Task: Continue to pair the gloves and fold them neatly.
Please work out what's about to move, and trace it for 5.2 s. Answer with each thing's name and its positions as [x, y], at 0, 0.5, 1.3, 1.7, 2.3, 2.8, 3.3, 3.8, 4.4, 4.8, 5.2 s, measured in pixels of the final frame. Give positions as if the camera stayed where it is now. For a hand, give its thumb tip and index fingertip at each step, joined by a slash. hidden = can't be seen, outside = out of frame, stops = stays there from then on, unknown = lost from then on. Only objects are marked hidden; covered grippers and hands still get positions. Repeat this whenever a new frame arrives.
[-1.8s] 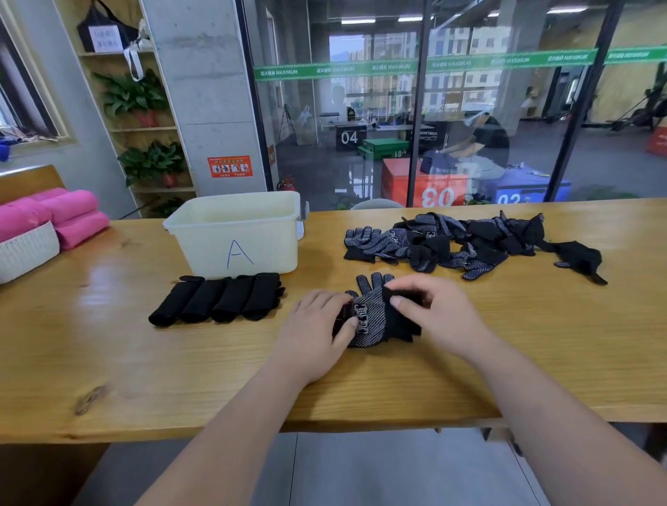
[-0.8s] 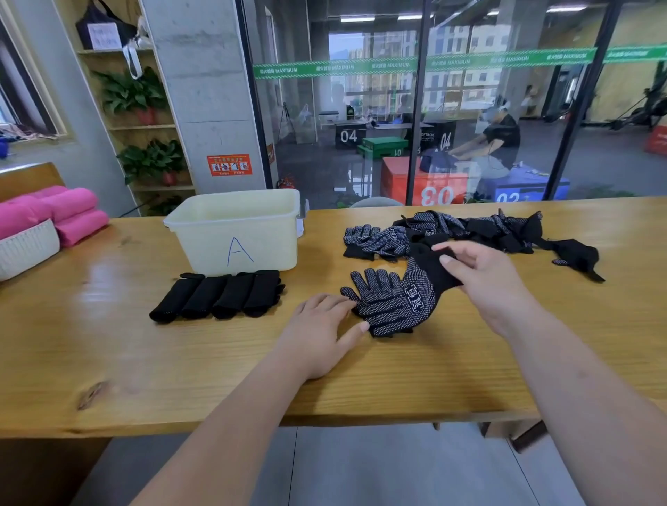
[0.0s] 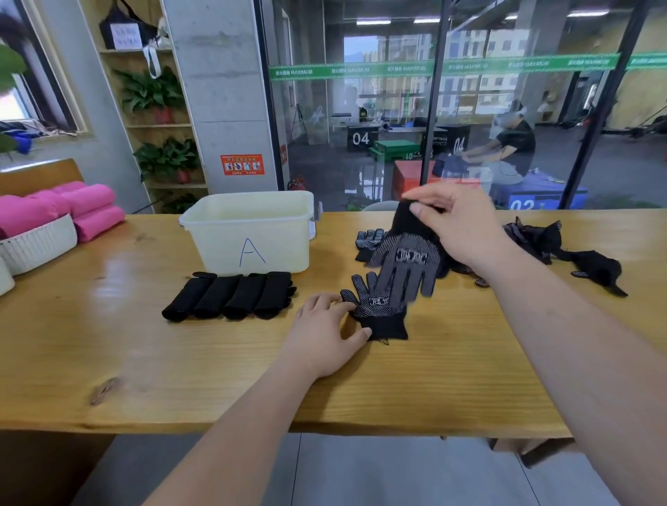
black dotted work glove: [411, 254] [375, 296] [374, 300] [374, 300] [368, 308] [363, 309] [363, 328] [372, 319] [370, 317] [370, 312] [371, 309]
left hand: [369, 326]/[354, 302] [367, 323]/[349, 299] [368, 327]/[343, 300] [358, 320]/[343, 301] [368, 325]/[349, 296] [344, 305]/[333, 287] [344, 314]/[347, 298] [360, 319]/[345, 293] [357, 320]/[355, 306] [354, 325]/[357, 324] [374, 334]/[365, 324]
right hand: [414, 208]/[405, 195] [379, 315]/[372, 306] [389, 324]/[376, 319] [381, 327]/[373, 318] [364, 295]/[372, 276] [342, 293]/[356, 270] [360, 297]/[363, 276] [378, 327]/[382, 300] [382, 329]/[382, 325] [376, 346]/[377, 334] [382, 333]/[382, 327]

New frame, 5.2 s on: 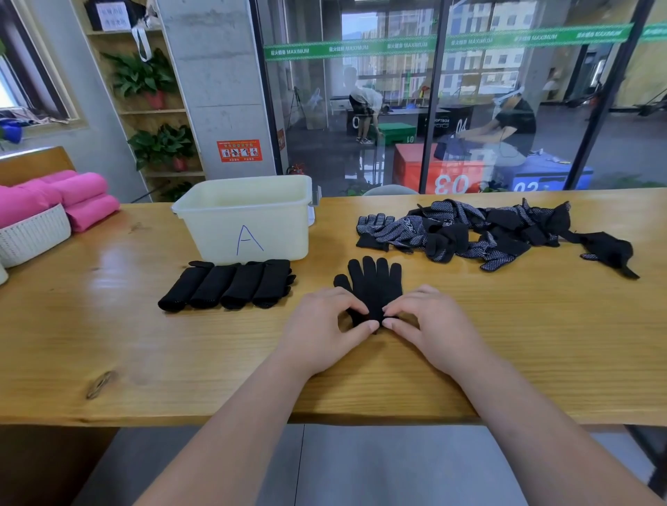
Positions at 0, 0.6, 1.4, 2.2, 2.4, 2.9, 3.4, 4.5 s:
left hand: [376, 322]/[368, 312] [361, 312]/[363, 303] [356, 312]/[363, 309] [360, 308]/[362, 300] [359, 307]/[361, 287] [352, 306]/[362, 300] [367, 318]/[362, 301] [355, 299]/[355, 283]
right hand: [385, 321]/[385, 315] [389, 317]/[389, 309] [389, 310]/[389, 310] [391, 313]/[388, 296] [396, 307]/[392, 298] [397, 307]/[394, 299] [393, 313]/[386, 299] [404, 297]/[405, 285]

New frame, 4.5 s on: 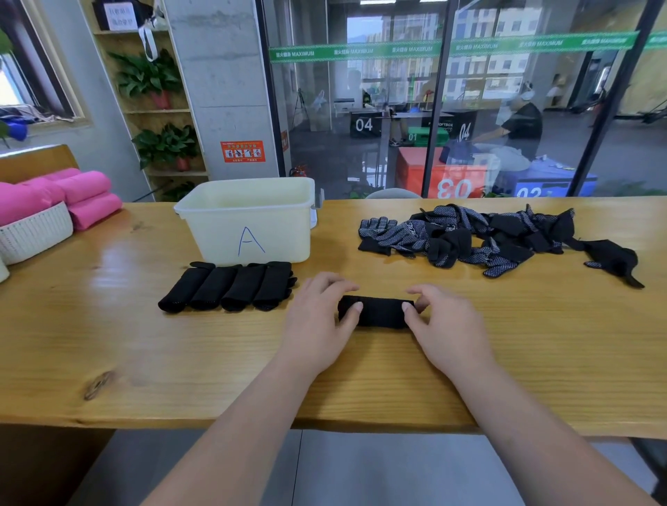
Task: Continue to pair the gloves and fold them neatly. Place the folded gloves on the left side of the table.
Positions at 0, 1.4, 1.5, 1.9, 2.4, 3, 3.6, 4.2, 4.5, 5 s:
black dotted work glove: [378, 312] [369, 321] [366, 323] [318, 304] [298, 286] [299, 283] [308, 282] stops
black dotted work glove: [503, 257] [503, 257] [503, 257] [503, 257] [503, 257] [503, 257] [503, 257] [503, 257] [503, 257] [488, 268]
left hand: [357, 303]/[356, 288] [338, 306]/[343, 291] [325, 303]/[326, 286] [286, 296]/[274, 271] [285, 296]/[273, 271] [292, 296]/[280, 271] [314, 299]/[300, 274] [415, 297]/[400, 274] [423, 297]/[408, 274] [420, 296]/[405, 279]
right hand: [406, 302]/[407, 290] [378, 322]/[370, 290] [372, 324]/[365, 291] [321, 305]/[325, 276] [298, 286]/[305, 260] [306, 287]/[313, 260] [376, 304]/[380, 276] [432, 303]/[440, 277] [442, 290]/[454, 269] [464, 276]/[464, 273]

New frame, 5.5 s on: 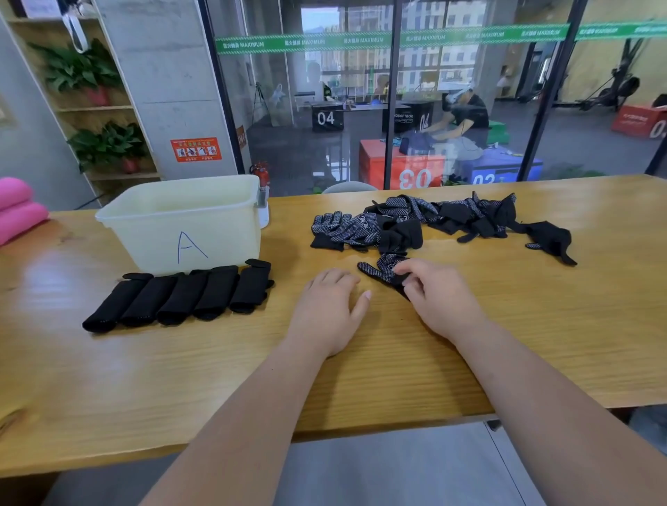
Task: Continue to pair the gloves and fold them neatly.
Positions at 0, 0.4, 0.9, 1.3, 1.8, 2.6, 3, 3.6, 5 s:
black dotted work glove: [394, 273] [389, 277] [401, 269] [410, 242] [399, 287] [395, 308] stops
black dotted work glove: [331, 231] [331, 231] [331, 231] [331, 231] [331, 231] [331, 231] [331, 231] [329, 235] [312, 293]
left hand: [366, 291]/[356, 277] [361, 290]/[358, 281] [343, 281]/[345, 269] [337, 281]/[338, 269] [339, 282]/[340, 273] [341, 286]/[340, 277] [344, 279]/[337, 265] [346, 267]/[328, 247] [324, 322]/[323, 315]
right hand: [412, 278]/[398, 268] [396, 303]/[387, 290] [404, 247]/[399, 249] [417, 188]/[410, 191] [392, 306]/[401, 314] [363, 281]/[371, 258] [359, 278]/[369, 259] [364, 271]/[369, 261] [376, 303]/[384, 319]

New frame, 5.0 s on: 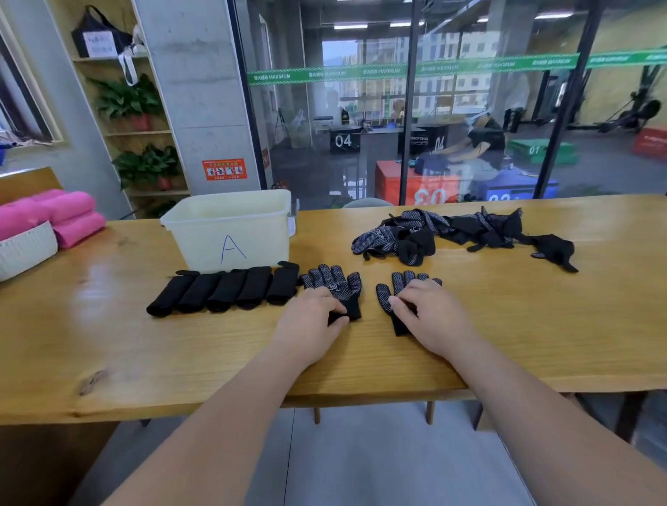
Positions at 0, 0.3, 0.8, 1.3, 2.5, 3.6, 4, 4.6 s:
black dotted work glove: [404, 300] [404, 300] [404, 300] [404, 300] [404, 300] [405, 305] [405, 315] [371, 286]
black dotted work glove: [336, 291] [342, 292] [332, 238] [346, 293] [349, 304] [346, 312] [346, 318] [338, 305]
left hand: [348, 312]/[346, 307] [339, 279]/[339, 290] [322, 187]/[324, 198] [354, 300]/[353, 300] [370, 287]/[352, 268] [371, 295]/[352, 273] [362, 286]/[352, 270] [352, 310]/[355, 298]
right hand: [392, 297]/[400, 312] [398, 290]/[403, 309] [402, 286]/[405, 309] [400, 293]/[402, 300] [392, 301]/[393, 288] [380, 293]/[393, 272] [390, 298]/[393, 279] [395, 307]/[396, 307]

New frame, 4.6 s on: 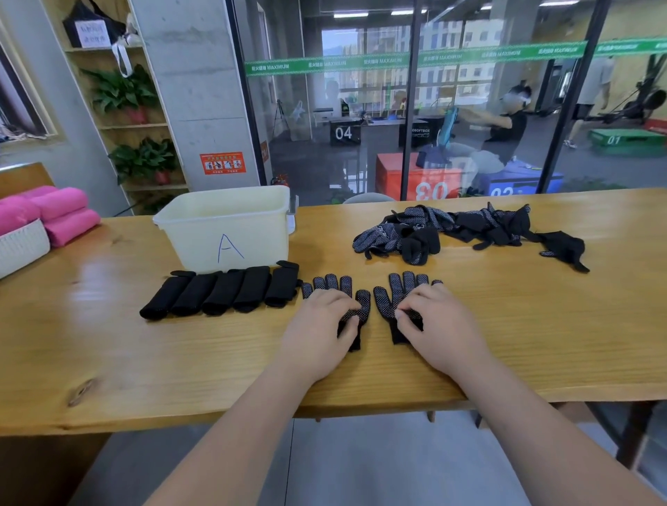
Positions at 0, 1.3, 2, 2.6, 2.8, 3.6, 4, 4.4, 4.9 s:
black dotted work glove: [340, 309] [395, 308] [383, 304] [405, 271] [409, 272] [370, 288] [372, 291] stops
left hand: [354, 313]/[358, 301] [385, 283]/[388, 285] [352, 302]/[349, 288] [372, 318]/[353, 287] [370, 321]/[353, 285] [365, 318]/[341, 273] [367, 322]/[341, 270] stops
right hand: [400, 310]/[400, 309] [402, 297]/[410, 322] [410, 297]/[405, 294] [425, 238]/[416, 227] [417, 233]/[406, 224] [381, 312]/[373, 305] [395, 308]/[386, 300] [395, 320]/[388, 310] [395, 321]/[387, 310]

